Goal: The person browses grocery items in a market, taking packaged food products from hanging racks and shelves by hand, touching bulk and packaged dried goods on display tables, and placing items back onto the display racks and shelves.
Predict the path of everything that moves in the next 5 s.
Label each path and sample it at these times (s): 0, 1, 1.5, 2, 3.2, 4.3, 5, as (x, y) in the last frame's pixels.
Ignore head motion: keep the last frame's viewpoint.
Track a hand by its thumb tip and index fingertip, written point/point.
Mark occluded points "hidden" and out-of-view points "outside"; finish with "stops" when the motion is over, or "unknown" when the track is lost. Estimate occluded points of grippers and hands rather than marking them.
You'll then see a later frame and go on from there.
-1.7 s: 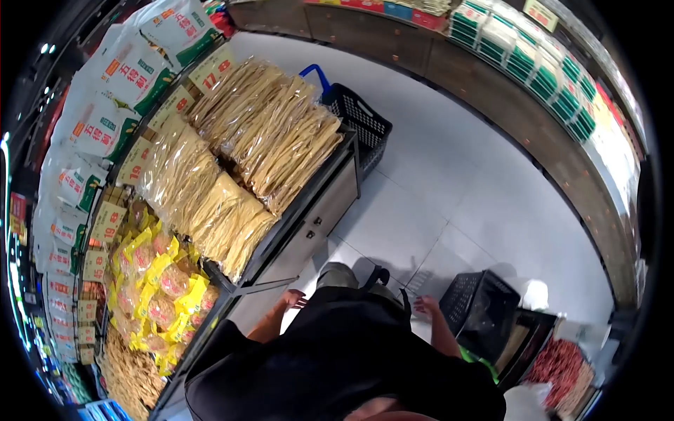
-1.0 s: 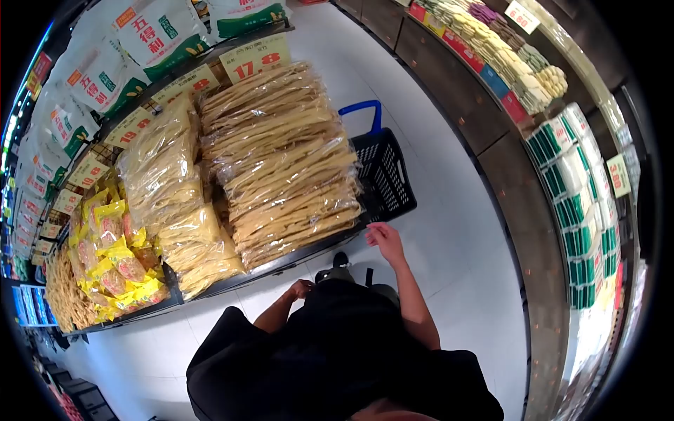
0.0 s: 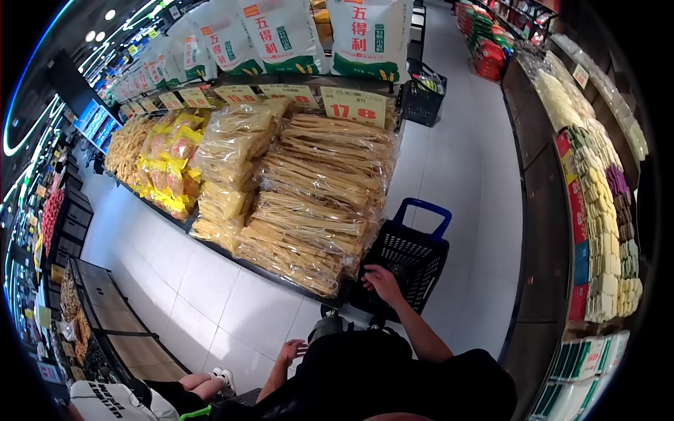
left hand: (300, 343)/(304, 342) (290, 335)/(293, 335) (238, 320)/(244, 322) (206, 319)/(210, 316) (139, 286)/(143, 286) (134, 241)/(137, 242) (131, 209)/(133, 210)
right hand: (368, 276)/(365, 268) (370, 301)/(369, 302) (315, 324)/(318, 321) (258, 300)/(264, 297) (165, 245)/(167, 248) (119, 121)/(121, 118) (129, 106)/(131, 104)

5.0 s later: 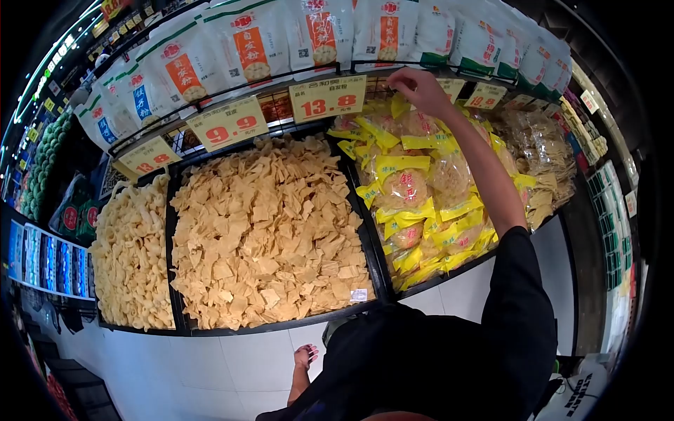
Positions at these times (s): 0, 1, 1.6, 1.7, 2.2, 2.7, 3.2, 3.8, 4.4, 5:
left hand: (306, 350)/(311, 346) (334, 351)/(336, 347) (325, 347)/(327, 341) (323, 348)/(325, 341) (332, 346)/(334, 340) (328, 343)/(329, 337) stops
right hand: (397, 85)/(393, 81) (388, 5)/outside outside outside (388, 5)/outside (387, 6)/outside (373, 21)/(377, 5) (372, 31)/(369, 7) (381, 29)/(379, 10) (387, 31)/(381, 15)

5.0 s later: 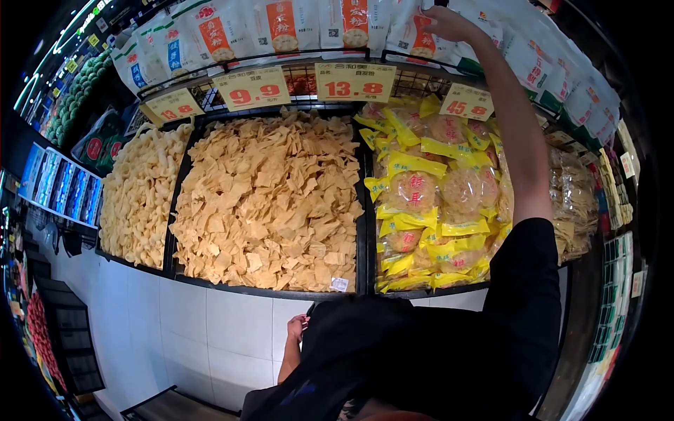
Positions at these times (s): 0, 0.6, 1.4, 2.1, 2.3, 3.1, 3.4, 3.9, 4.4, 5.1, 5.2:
white flour bag with orange label: (420, 35) (423, 29) (421, 19) stops
left hand: (302, 321)/(306, 315) (301, 320)/(305, 315) (298, 319)/(303, 314) (298, 317)/(303, 311) (297, 319)/(300, 312) (276, 316)/(281, 312) (263, 320)/(268, 316) (267, 324)/(271, 320) (259, 315)/(263, 311) (265, 319)/(270, 315) (265, 320)/(269, 315)
right hand: (425, 26)/(423, 10) (437, 2)/(438, 3) (401, 45)/(404, 18) (376, 66)/(371, 40) (353, 63)/(351, 37) (344, 72)/(344, 45) (349, 4)/outside outside outside outside outside

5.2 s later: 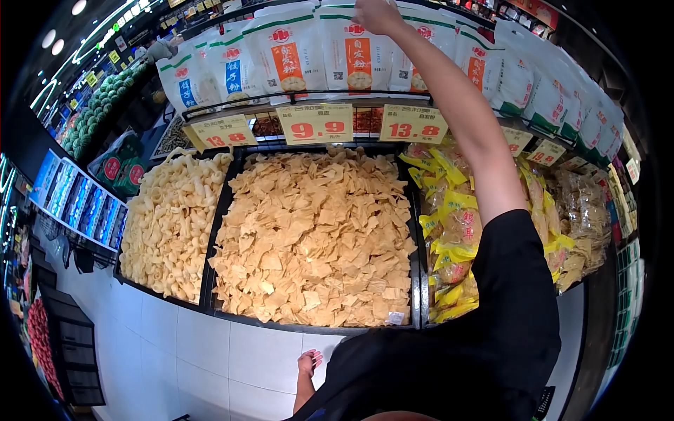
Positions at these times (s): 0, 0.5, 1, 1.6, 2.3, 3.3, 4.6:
left hand: (311, 356)/(315, 352) (310, 361)/(312, 356) (305, 361)/(309, 357) (318, 389)/(322, 385) outside (324, 406)/(323, 402) (493, 405)/(493, 403)
right hand: (356, 18)/(365, 14) (297, 14)/(296, 14) (295, 133)/(286, 130) (384, 406)/(378, 403) outside outside (486, 415)/(485, 411)

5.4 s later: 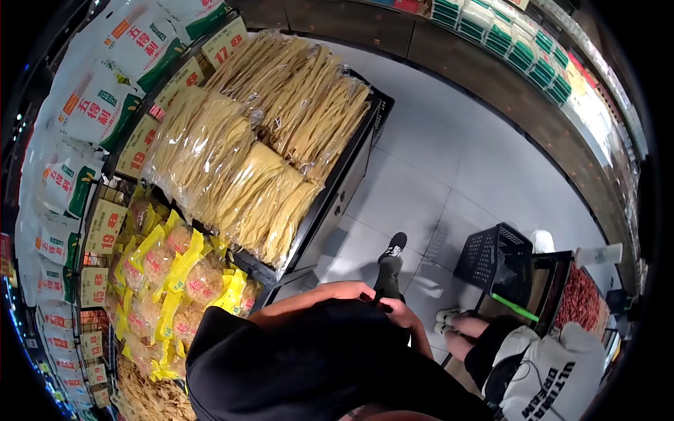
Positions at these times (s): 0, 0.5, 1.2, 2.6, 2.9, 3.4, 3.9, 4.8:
clear pack of dried tofu sticks: (314, 118) (314, 118) (314, 118) (319, 102) (346, 94) (334, 136) (328, 147) (314, 117)
left hand: (367, 307)/(369, 306) (427, 202)/(425, 199) (392, 105)/(381, 114) (379, 81)/(377, 84) (383, 72)/(351, 68) (350, 109)/(343, 105) (332, 124)/(325, 119) (328, 105)/(322, 106)
right hand: (380, 314)/(379, 312) (445, 199)/(439, 202) (380, 71)/(378, 75) (344, 43)/(334, 45) (379, 18)/(355, 28) (320, 45)/(304, 39) (287, 57)/(273, 53) (348, 63)/(331, 57)

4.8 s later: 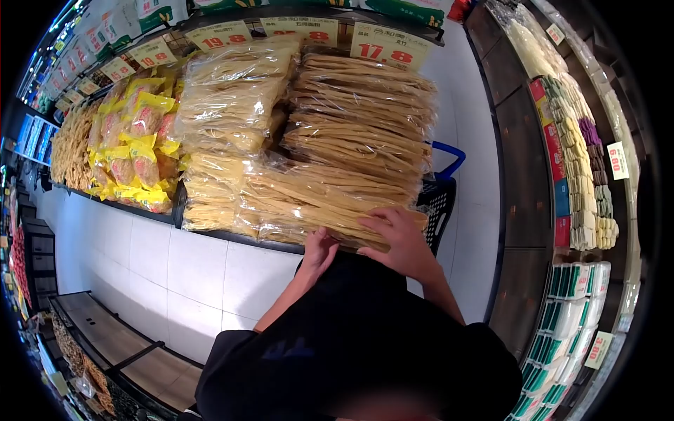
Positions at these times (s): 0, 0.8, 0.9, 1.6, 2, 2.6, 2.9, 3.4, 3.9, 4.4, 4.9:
clear pack of dried tofu sticks: (329, 205) (317, 216) (318, 216) (315, 231) (319, 224) (318, 221) (318, 216) (316, 219) (316, 226) (332, 198) (342, 188)
clear pack of dried tofu sticks: (356, 139) (349, 141) (347, 140) (331, 209) (349, 148) (351, 138) (351, 138) (351, 138) (351, 138) (351, 138) hidden
clear pack of dried tofu sticks: (360, 105) (360, 105) (360, 105) (360, 105) (360, 105) (360, 105) (360, 105) (360, 105) (360, 105) (360, 105) (357, 125)
left hand: (320, 229)/(332, 215) (300, 242)/(313, 228) (304, 242)/(316, 229) (311, 244)/(320, 225) (304, 251)/(315, 232) (305, 247)/(316, 232) (313, 236)/(321, 223) (314, 233)/(319, 220) (310, 233)/(315, 224) (332, 225)/(339, 209) (337, 229)/(341, 204)
right hand: (371, 244)/(369, 219) (378, 162)/(372, 129) (383, 160)/(377, 128) (375, 240)/(361, 203) (404, 171)/(402, 142) (367, 177)/(366, 149) (355, 253)/(343, 209) (376, 223)/(366, 190) (368, 188)/(368, 162) (366, 234)/(352, 190) (395, 148)/(380, 114)

